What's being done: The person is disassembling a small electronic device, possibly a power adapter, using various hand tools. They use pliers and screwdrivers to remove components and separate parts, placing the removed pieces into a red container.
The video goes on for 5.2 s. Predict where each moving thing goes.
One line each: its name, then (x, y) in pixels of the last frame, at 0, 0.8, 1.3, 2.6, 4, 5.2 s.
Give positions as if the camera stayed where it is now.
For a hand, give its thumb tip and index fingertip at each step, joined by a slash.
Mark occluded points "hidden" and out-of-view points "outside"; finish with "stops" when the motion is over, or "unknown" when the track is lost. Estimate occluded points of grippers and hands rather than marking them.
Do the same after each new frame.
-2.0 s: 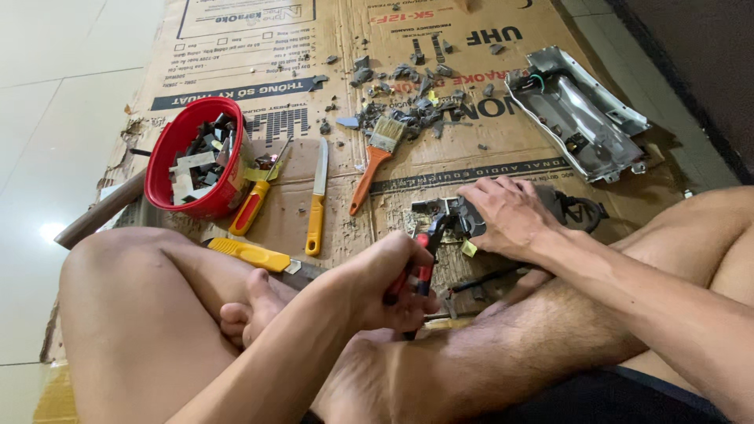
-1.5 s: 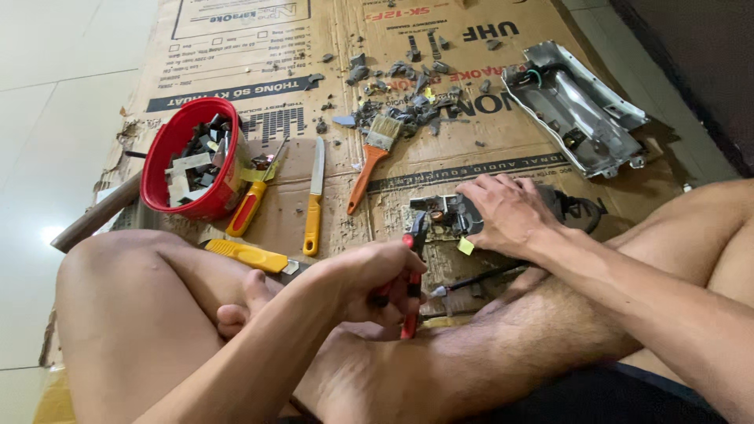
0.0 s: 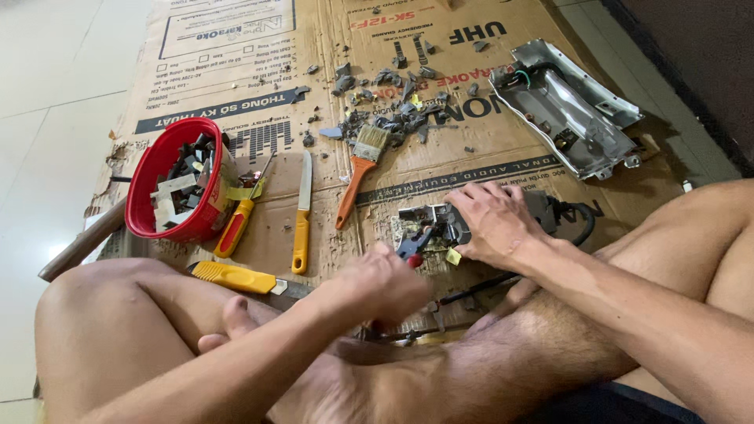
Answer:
red and black pliers: (403, 266) (422, 254) (378, 251) (372, 255) (313, 243) (313, 243)
grey power adapter with exposed circuit board and cable: (483, 220) (481, 215) (478, 217) (496, 201) (491, 196) (491, 196)
small copper coil component: hidden hidden hidden (400, 209) (410, 243) (425, 231)
left hand: (399, 281)/(386, 283) (425, 232)/(437, 241) (387, 272)/(356, 237) (372, 279)/(359, 269) (378, 267)/(368, 266) (394, 241)/(395, 256)
right hand: (459, 247)/(454, 205) (447, 247)/(448, 192) (447, 240)/(449, 196) (438, 203)/(437, 165) (412, 250)/(412, 236) (415, 245)/(420, 242)

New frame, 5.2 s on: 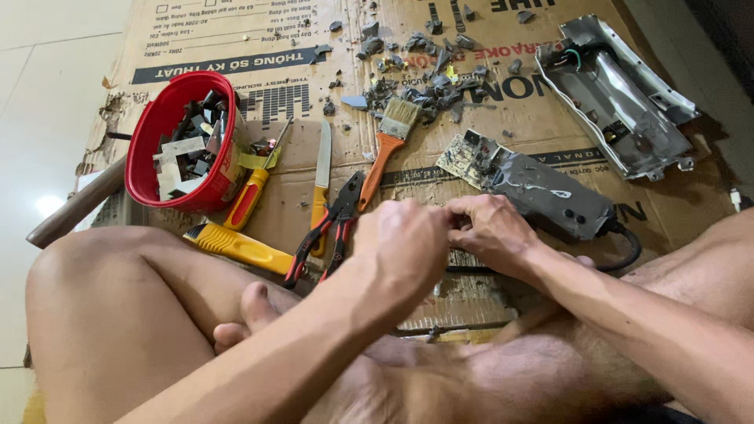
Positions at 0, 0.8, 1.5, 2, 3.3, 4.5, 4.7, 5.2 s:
small thin metal screwdriver: hidden (392, 218) (419, 247) (414, 236) hidden (410, 228) (401, 230) (413, 225)
small copper coil component: (454, 221) (439, 228) (434, 228) (431, 215) (426, 214) stops
left hand: (427, 233)/(425, 248) (388, 233)/(391, 224) (412, 261)/(417, 253) (404, 251)/(414, 241) (396, 236)/(400, 247) (405, 238)/(411, 231) (394, 245)/(398, 237) (405, 233)/(415, 235)
right hand: (441, 235)/(446, 232) (440, 241)/(437, 225) (442, 228)/(444, 220) (430, 223)/(438, 204) (427, 222)/(435, 212) (428, 221)/(434, 211) (428, 219)/(433, 211) (429, 219)/(425, 205)

